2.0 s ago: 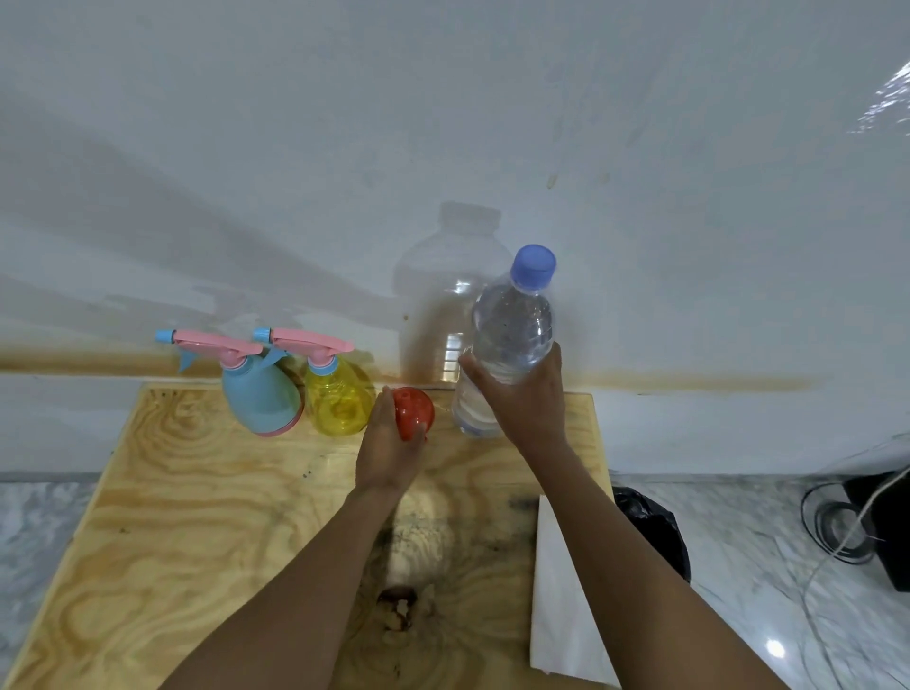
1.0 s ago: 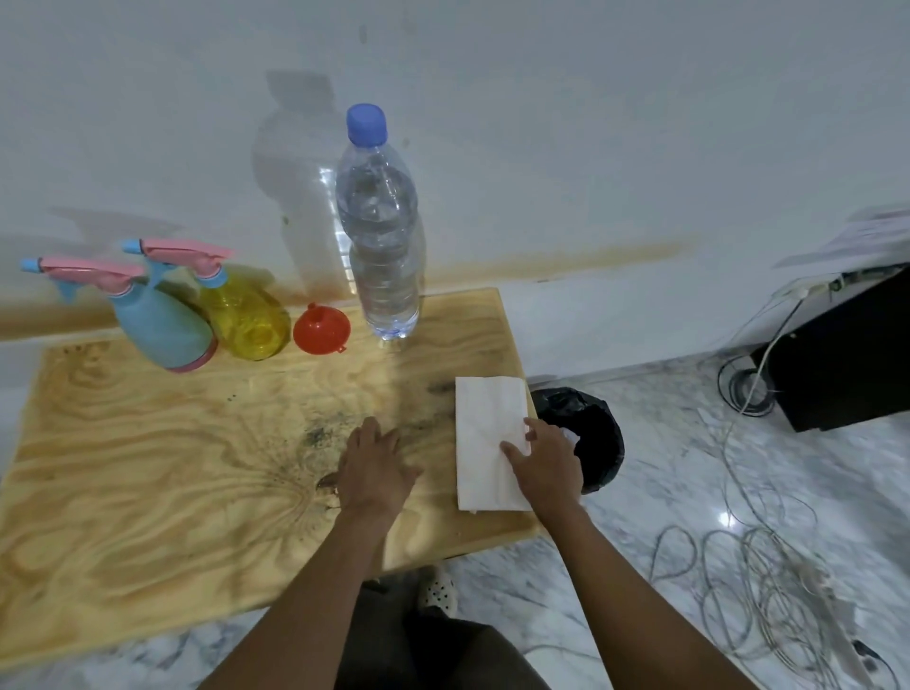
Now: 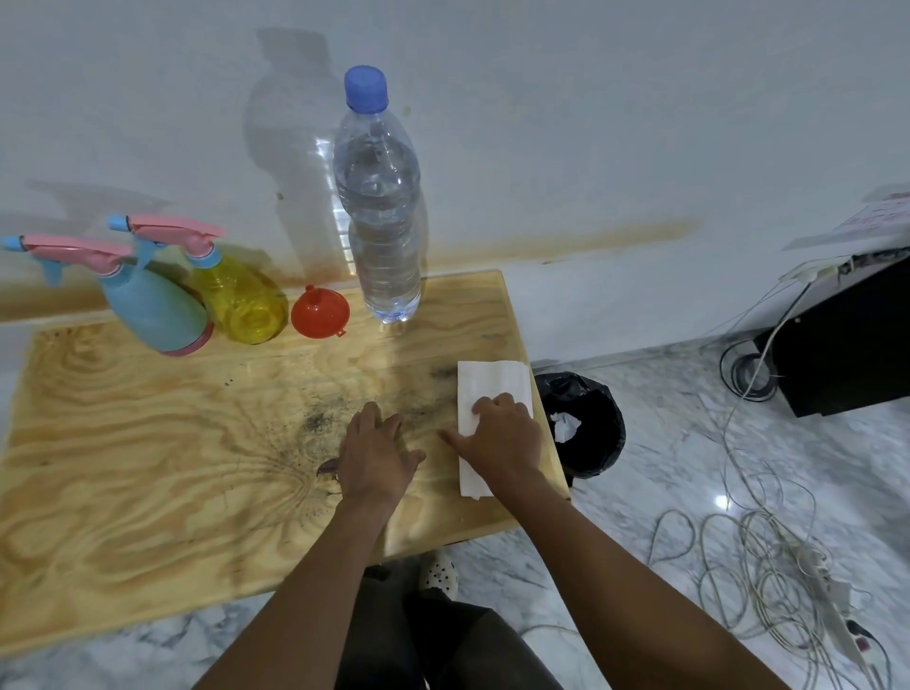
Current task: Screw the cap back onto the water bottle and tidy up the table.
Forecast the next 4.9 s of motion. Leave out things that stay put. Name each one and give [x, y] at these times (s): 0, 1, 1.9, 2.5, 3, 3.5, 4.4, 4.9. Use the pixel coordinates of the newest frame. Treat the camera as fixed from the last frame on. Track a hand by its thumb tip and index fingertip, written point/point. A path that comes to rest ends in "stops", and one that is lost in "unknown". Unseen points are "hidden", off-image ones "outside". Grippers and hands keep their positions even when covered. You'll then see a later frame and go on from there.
white paper towel: [495, 424] [498, 425] [500, 425] [521, 418] [524, 375] [449, 342] [361, 383] [356, 400]
left hand: [423, 446]/[396, 411] [421, 449]/[396, 413] [487, 387]/[490, 401] [533, 349]/[532, 365] [468, 337]/[467, 322] [393, 399]/[379, 378] [240, 490]/[182, 475] [214, 498]/[147, 453]
right hand: [446, 423]/[479, 411] [495, 409]/[492, 418] [488, 420]/[501, 410] [530, 382]/[540, 369] [541, 316]/[544, 353] [458, 316]/[469, 348] [357, 407]/[349, 377] [343, 419]/[344, 392]

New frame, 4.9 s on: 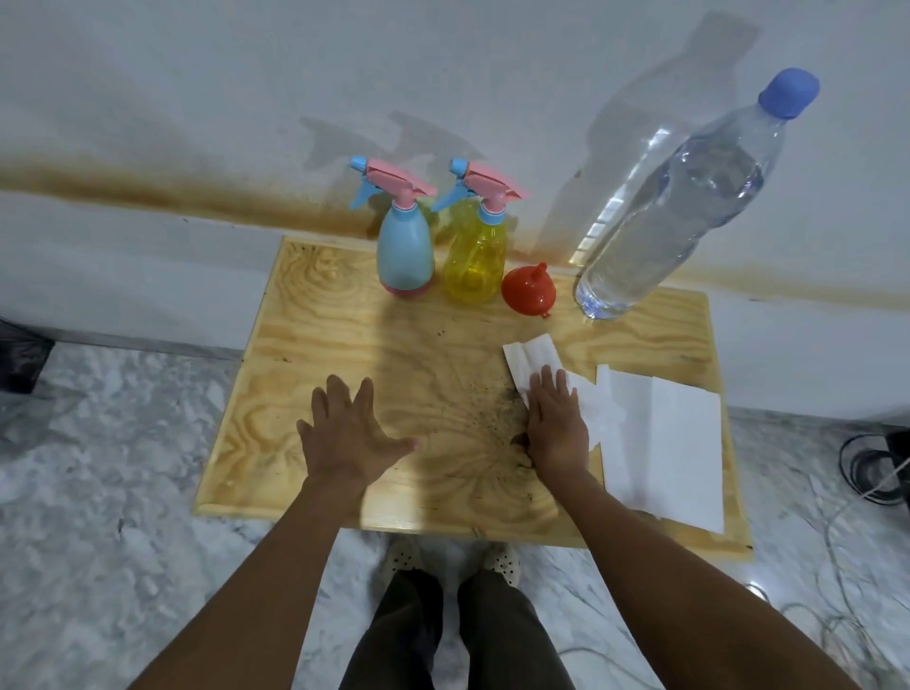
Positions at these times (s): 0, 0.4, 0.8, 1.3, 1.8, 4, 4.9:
white paper towel: [552, 384] [534, 390] [522, 393] [493, 403] [444, 388] [508, 415] [491, 449]
left hand: [425, 437]/[366, 378] [423, 441]/[368, 382] [424, 439]/[367, 380] [422, 443]/[370, 386] [415, 447]/[367, 380] [411, 448]/[366, 376] [479, 388]/[483, 376]
right hand: [535, 398]/[535, 373] [511, 412]/[508, 390] [496, 403]/[486, 377] [487, 435]/[469, 414] [440, 409]/[420, 385] [492, 434]/[475, 391] [507, 383]/[503, 368]

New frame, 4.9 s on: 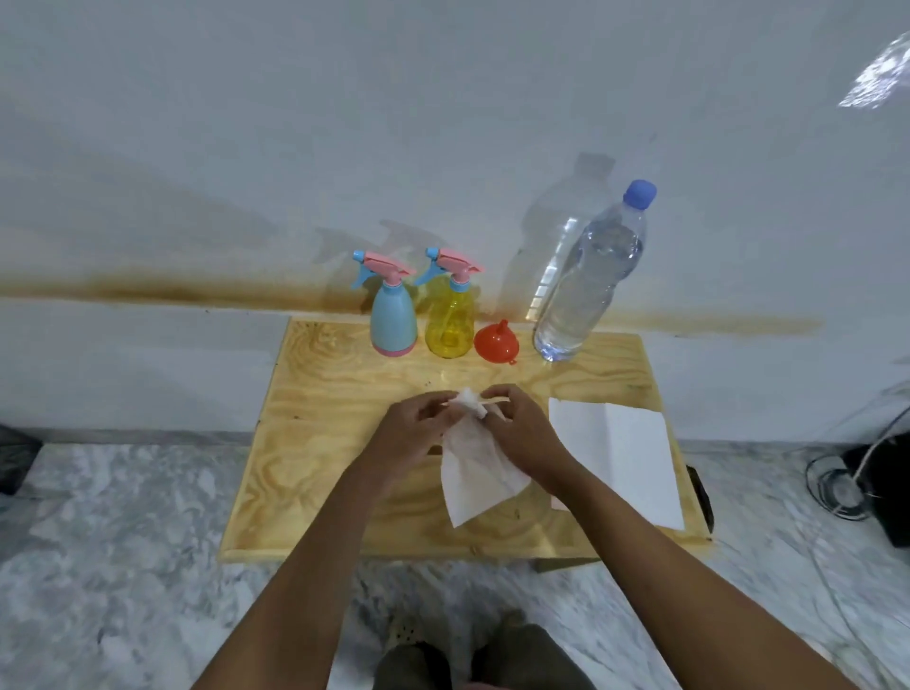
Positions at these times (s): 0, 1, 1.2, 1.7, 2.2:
white paper towel: [476, 460] [746, 465] [760, 478] [738, 470] [720, 478]
left hand: [462, 411]/[464, 401] [694, 450]/[673, 426] [693, 466]/[669, 423] [682, 462]/[662, 423] [684, 465]/[661, 424]
right hand: [483, 406]/[479, 395] [755, 445]/[742, 445] [768, 458]/[757, 457] [753, 460]/[745, 448] [740, 467]/[741, 455]

